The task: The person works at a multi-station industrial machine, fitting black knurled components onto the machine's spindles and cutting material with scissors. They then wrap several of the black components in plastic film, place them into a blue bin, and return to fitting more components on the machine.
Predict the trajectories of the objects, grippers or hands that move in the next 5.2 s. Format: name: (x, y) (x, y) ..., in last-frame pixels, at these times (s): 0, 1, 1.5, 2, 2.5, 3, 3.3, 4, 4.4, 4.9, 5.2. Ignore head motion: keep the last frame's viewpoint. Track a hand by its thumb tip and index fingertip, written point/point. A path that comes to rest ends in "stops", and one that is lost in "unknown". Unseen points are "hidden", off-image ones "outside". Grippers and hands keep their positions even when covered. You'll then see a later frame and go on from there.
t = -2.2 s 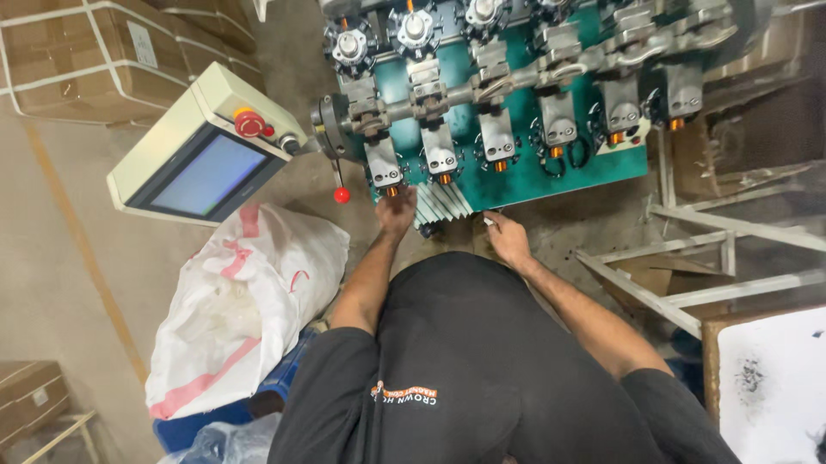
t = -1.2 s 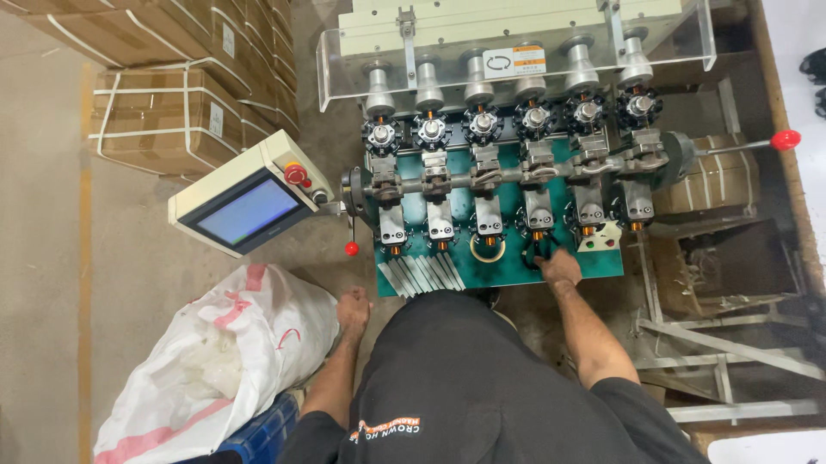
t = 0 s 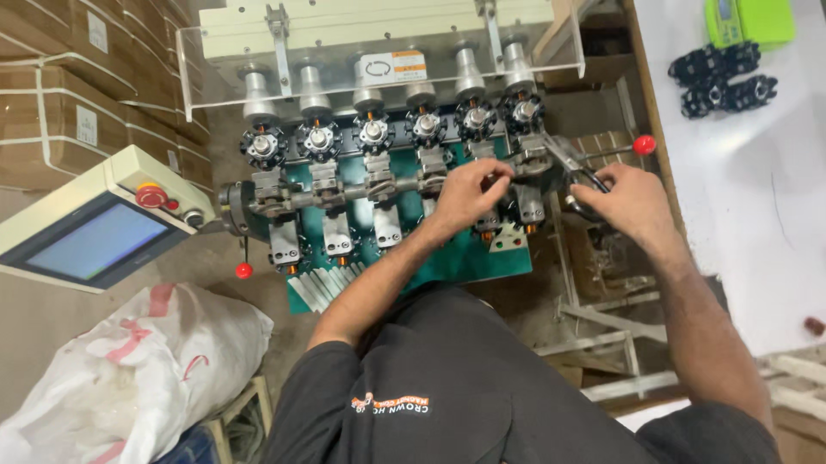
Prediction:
black-handled scissors: (581, 174) (557, 164) (537, 155) (510, 171) (512, 168) (456, 172) (480, 177) (406, 174) (433, 184) (385, 173) (361, 180)
left hand: (505, 181)/(508, 173) (485, 138)/(483, 136) (459, 139)/(446, 140) (434, 118)/(432, 119) (433, 144)/(432, 136) (410, 124)/(411, 123) (394, 146)/(395, 143) (365, 149)/(361, 153) (350, 151)/(349, 151) (321, 156)/(315, 161) (330, 156)/(326, 155)
right hand: (577, 191)/(598, 186) (566, 180)/(571, 172) (544, 174)/(548, 158) (515, 184)/(521, 175) (518, 180)/(521, 169) (468, 185)/(476, 175) (492, 188)/(495, 179) (416, 187)/(427, 177) (449, 195)/(453, 186) (404, 190)/(409, 170) (372, 192)/(388, 180)

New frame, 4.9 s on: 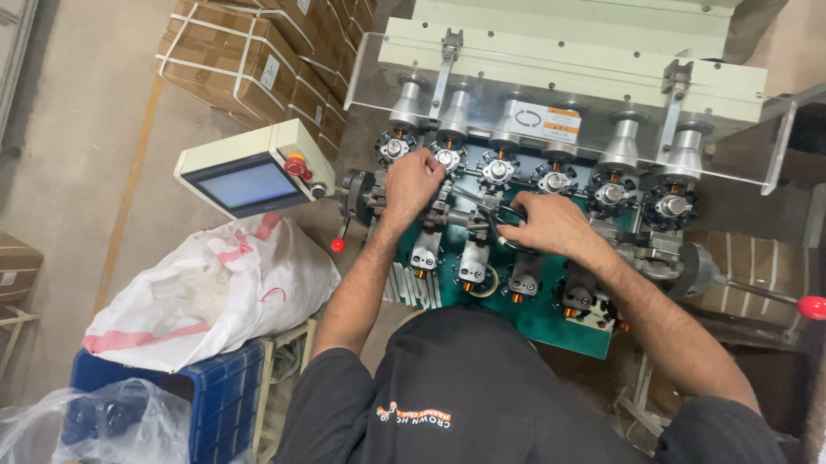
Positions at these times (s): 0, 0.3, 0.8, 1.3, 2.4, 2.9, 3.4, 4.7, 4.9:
black-handled scissors: (493, 210) (457, 204) (489, 228) (437, 196) (478, 308) (542, 315) (531, 307) stops
black stator with copper winding: (375, 257) (375, 257) (375, 257) (375, 257) (375, 257) (375, 257) (375, 257) (413, 301) (415, 303)
left hand: (442, 168)/(434, 170) (449, 168)/(446, 166) (431, 182)/(436, 177) (396, 165)/(391, 165) (378, 161)/(388, 154) (374, 223)/(378, 215) (349, 240)/(351, 232) (419, 270)/(436, 278) (414, 269)/(434, 280)
right hand: (505, 231)/(518, 212) (473, 221)/(493, 214) (507, 250)/(520, 241) (461, 224)/(480, 208) (498, 318)/(495, 302) (524, 305)/(540, 309) (471, 317)/(475, 316) (445, 293)/(441, 289) (446, 289)/(440, 280)

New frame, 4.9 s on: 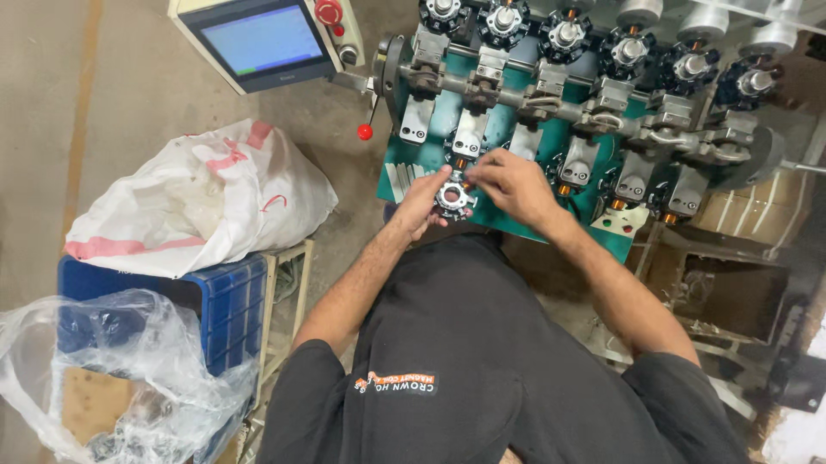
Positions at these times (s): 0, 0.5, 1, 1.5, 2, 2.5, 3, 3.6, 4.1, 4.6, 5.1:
black stator with copper winding: (453, 196) (457, 160) (438, 178) (429, 185) (439, 180) (450, 178) (453, 186) (473, 199) (459, 173) (406, 213) (439, 209)
left hand: (445, 165)/(463, 180) (462, 160)/(463, 147) (443, 180)/(444, 164) (436, 197)/(440, 176) (447, 184)/(448, 168) (443, 189)/(448, 160) (455, 176)/(463, 175) (468, 176)/(477, 184) (468, 171)/(465, 159) (415, 209)/(413, 208) (444, 222)/(442, 191)
right hand: (481, 186)/(475, 176) (466, 189)/(467, 183) (471, 225)/(467, 230) (477, 219)/(477, 180) (481, 206)/(479, 187) (486, 191)/(482, 189) (495, 197)/(491, 189) (488, 175)/(484, 166) (490, 203)/(492, 201) (463, 214)/(460, 219) (469, 205)/(476, 213)

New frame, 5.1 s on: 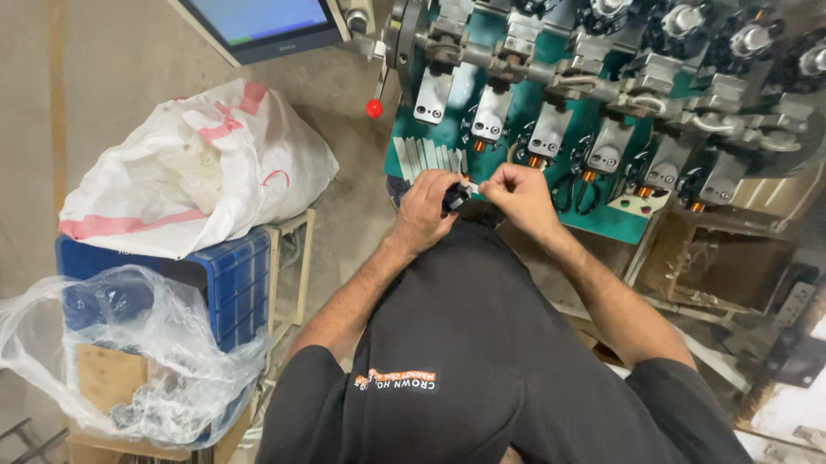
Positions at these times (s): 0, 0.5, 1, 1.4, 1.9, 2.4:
black stator with copper winding: (456, 197) (494, 178) (461, 192) (470, 174) (482, 151) hidden
black stator with copper winding: (483, 139) (483, 139) (483, 139) (483, 143) (471, 179) (488, 167)
white tape strip: (472, 188) (508, 174) hidden hidden hidden hidden
left hand: (458, 206)/(459, 176) (497, 194)/(502, 161) (470, 182)/(473, 178) (465, 93)/(490, 108) (472, 188)/(475, 164) (484, 157)/(487, 152)
right hand: (484, 187)/(491, 195) (517, 183)/(528, 162) (468, 184)/(476, 184) (516, 133)/(486, 142) (471, 155)/(477, 154) (508, 175)/(504, 167)

